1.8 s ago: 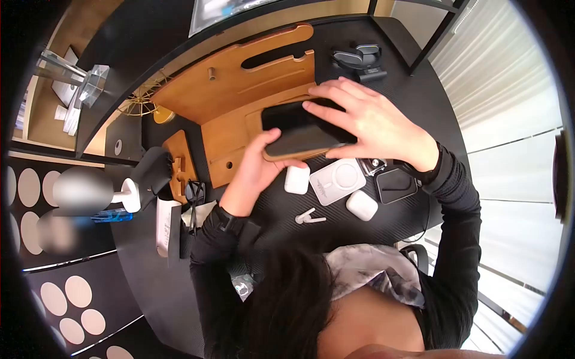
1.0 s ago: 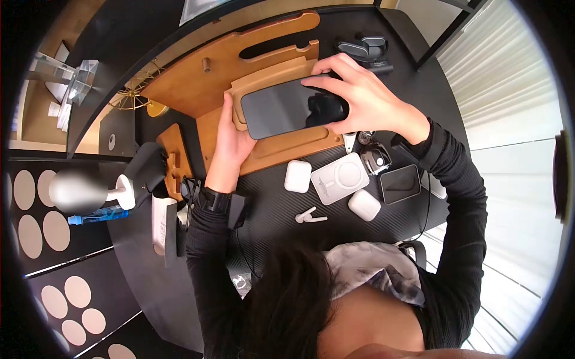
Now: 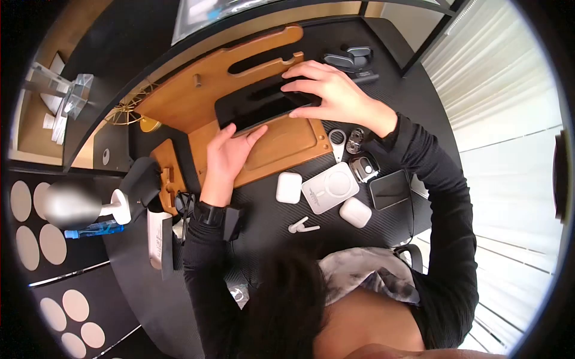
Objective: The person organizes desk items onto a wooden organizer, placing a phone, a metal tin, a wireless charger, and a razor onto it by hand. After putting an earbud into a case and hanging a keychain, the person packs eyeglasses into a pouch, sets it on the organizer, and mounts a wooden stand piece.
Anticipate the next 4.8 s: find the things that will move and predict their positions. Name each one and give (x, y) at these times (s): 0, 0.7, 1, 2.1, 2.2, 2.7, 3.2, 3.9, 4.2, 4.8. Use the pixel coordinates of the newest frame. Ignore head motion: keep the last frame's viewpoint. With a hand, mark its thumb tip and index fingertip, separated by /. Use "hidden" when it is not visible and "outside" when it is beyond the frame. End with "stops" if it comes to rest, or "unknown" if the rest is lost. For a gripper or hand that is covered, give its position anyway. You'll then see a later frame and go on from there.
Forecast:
smartwatch with dark strap: (349, 59) (357, 52) (297, 42) (305, 81) stops
silver tin lid: (419, 186) (419, 186) (419, 186) (402, 201) (396, 197) (392, 194) (287, 142) (286, 132) stops
metal tin base with dark interior: (389, 189) (389, 189) (389, 189) (389, 189) (389, 189) (388, 198) (286, 147) (288, 142) stops
white magnetic wireless charger: (330, 188) (330, 188) (330, 188) (330, 188) (330, 188) (330, 188) (330, 188) (330, 188) (332, 188) (341, 189)
left hand: (229, 124)/(239, 105) (256, 122)/(213, 101) (235, 128)/(194, 111) (270, 181)/(275, 156) (269, 184)/(274, 159) (272, 182)/(272, 160) (275, 178)/(273, 170) (276, 187)/(275, 178) (323, 216)/(323, 185) (338, 209)/(343, 181)
right hand: (296, 114)/(288, 88) (357, 80)/(357, 60) (313, 71)/(304, 43) (418, 214)/(400, 195) (411, 209)/(392, 194) (405, 206)/(389, 190) (312, 154)/(304, 146) (340, 164)/(328, 149) (348, 192)/(341, 177) (347, 174)/(342, 166)

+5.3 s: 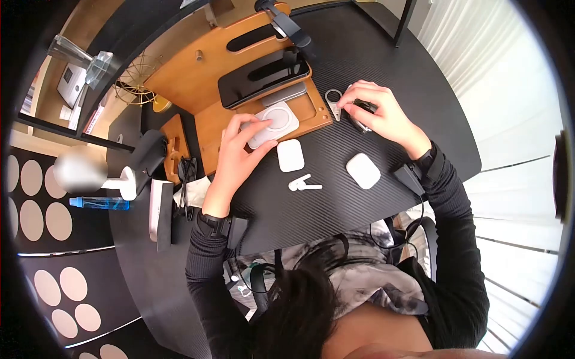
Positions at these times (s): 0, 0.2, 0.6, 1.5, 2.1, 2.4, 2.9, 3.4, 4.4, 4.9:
white earbud case: (290, 155) (290, 155) (292, 154) (278, 170) (270, 167) (268, 168) (274, 165) (278, 164) (281, 164) (283, 167)
white earbud case: (363, 171) (363, 171) (359, 172) (316, 140) (320, 130) stops
pair of white earbuds: (302, 184) (302, 184) (302, 184) (302, 184) (293, 180) (298, 164) (291, 167) (291, 165) (284, 163) (287, 169)
left hand: (273, 144)/(269, 122) (273, 142)/(269, 121) (295, 174)/(296, 144) (289, 181)/(283, 149) (274, 169)/(272, 155) (282, 176)/(269, 155) (280, 173)/(273, 150) (282, 179)/(274, 152) (285, 182)/(276, 145) (288, 185)/(280, 147)
right hand: (347, 107)/(341, 104) (344, 117)/(339, 113) (372, 192)/(343, 175) (316, 183)/(306, 169) (303, 183)/(294, 177) (296, 171)/(292, 161) (295, 171)/(289, 159) (297, 168)/(292, 151) (298, 176)/(291, 164) (301, 173)/(293, 164)

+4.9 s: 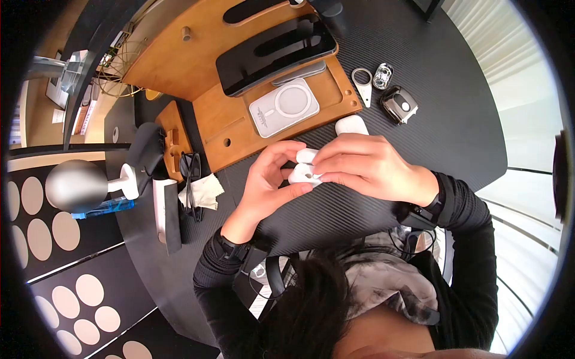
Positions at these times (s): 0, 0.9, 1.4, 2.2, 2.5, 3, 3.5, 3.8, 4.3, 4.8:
white earbud case: (305, 169) (309, 176) (300, 157) (307, 162) (304, 158) (310, 160) (307, 160) (310, 162) stops
white earbud case: (351, 127) (351, 127) (351, 127) (351, 127) (359, 132) (344, 146) (329, 134) (316, 167) (314, 156) (313, 155)
pair of white earbuds: (311, 174) (316, 173) (302, 162) (311, 166) (305, 162) hidden hidden hidden hidden hidden
left hand: (311, 190)/(300, 144) (314, 194)/(312, 149) (304, 174)/(290, 133) (310, 181)/(298, 144) (307, 174)/(293, 140) (313, 178)/(311, 139) (308, 179)/(291, 133) (311, 182)/(300, 130) (311, 182)/(305, 135) (319, 177)/(300, 124)
right hand: (328, 179)/(319, 170) (333, 176)/(319, 177) (340, 162)/(331, 158) (325, 166)/(321, 150) (349, 140)/(348, 119) (331, 167)/(329, 136) (331, 144)/(319, 110) (324, 171)/(309, 148) (332, 152)/(316, 133) (327, 171)/(314, 141)

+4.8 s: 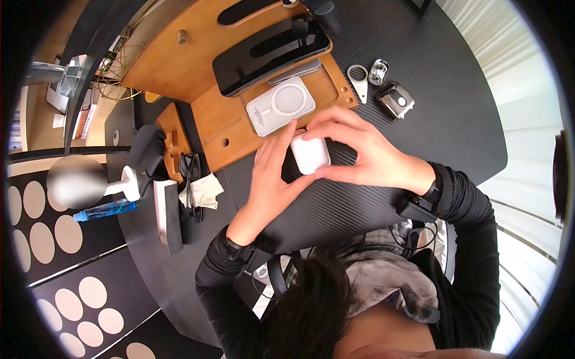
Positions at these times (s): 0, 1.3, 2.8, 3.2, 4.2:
white earbud case: (311, 161) (311, 169) (254, 91) stops
white earbud case: (310, 153) (312, 163) (254, 89) stops
left hand: (316, 174)/(296, 123) (305, 181)/(301, 143) (254, 89)/(235, 68) (249, 95)/(228, 74) (266, 140)/(260, 121)
right hand: (324, 168)/(310, 138) (318, 188)/(309, 153) (318, 155)/(303, 119) (354, 98)/(350, 85) (353, 87)/(359, 80)

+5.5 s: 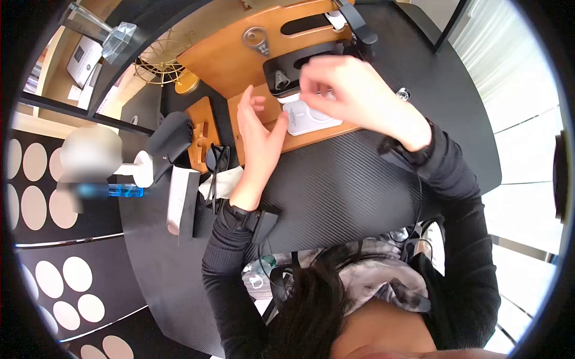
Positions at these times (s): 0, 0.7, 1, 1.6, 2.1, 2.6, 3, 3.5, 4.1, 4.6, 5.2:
small shiny razor head cap: (403, 94) (403, 94) (400, 99) (410, 96) (409, 90) (398, 98) (394, 91) (376, 100) (354, 111) stops
compact dark electric razor: hidden (409, 119) (411, 123) (411, 123) (406, 129) (392, 109) (384, 92) (348, 99) stops
black eyeglasses with cleaning cloth: (218, 177) (218, 177) (218, 177) (218, 177) (218, 177) (218, 177) (218, 177) (218, 177) (211, 187) (230, 208) (257, 191)
dark glasses box with white lining: (182, 202) (182, 202) (182, 202) (182, 202) (182, 202) (182, 202) (182, 202) (184, 187) (186, 201) (193, 206) (186, 210)
left hand: (283, 115)/(250, 87) (292, 97)/(275, 81) (285, 99)/(252, 74) (336, 125)/(326, 100) (406, 146)/(408, 112) (398, 127)/(388, 91) (368, 142)/(369, 110) (193, 177)/(187, 162) (178, 212)/(167, 194) (181, 212)/(176, 200) (184, 166)/(170, 140)
right hand: (309, 94)/(313, 86) (407, 128)/(408, 103) (403, 125)/(403, 106) (399, 97)/(402, 90) (406, 91)/(396, 81) (404, 98)/(393, 83) (387, 101)/(383, 78) (364, 122)/(350, 117) (231, 203)/(210, 191) (238, 205)/(227, 204) (275, 193)/(268, 191)

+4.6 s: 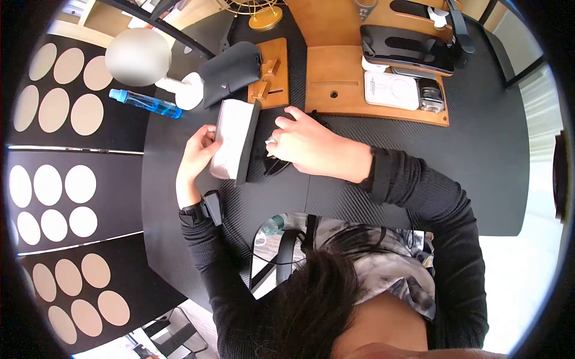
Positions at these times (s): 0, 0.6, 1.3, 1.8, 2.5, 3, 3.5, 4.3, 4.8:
black eyeglasses with cleaning cloth: (280, 153) (321, 143) (337, 147) (359, 142) (377, 152) (373, 131) (313, 72) (310, 78) hidden
black leather glasses pouch: (229, 73) (235, 66) (208, 62) (307, 151) (319, 136) (318, 83) (308, 96) (323, 86) (312, 107)
left hand: (219, 143)/(218, 129) (239, 98)/(232, 68) (220, 84)/(197, 50) (279, 172)/(321, 152) (310, 157)/(291, 97) (330, 124)/(293, 78) (298, 114)/(277, 84) (305, 110)/(308, 86) (313, 115)/(314, 98)
right hand: (291, 152)/(280, 147) (338, 151)/(332, 146) (352, 157)/(343, 153) (381, 156)/(367, 134) (406, 162)/(396, 151) (418, 150)/(389, 115) (338, 95)/(339, 80) (336, 117)/(325, 100) (367, 91)/(356, 66)

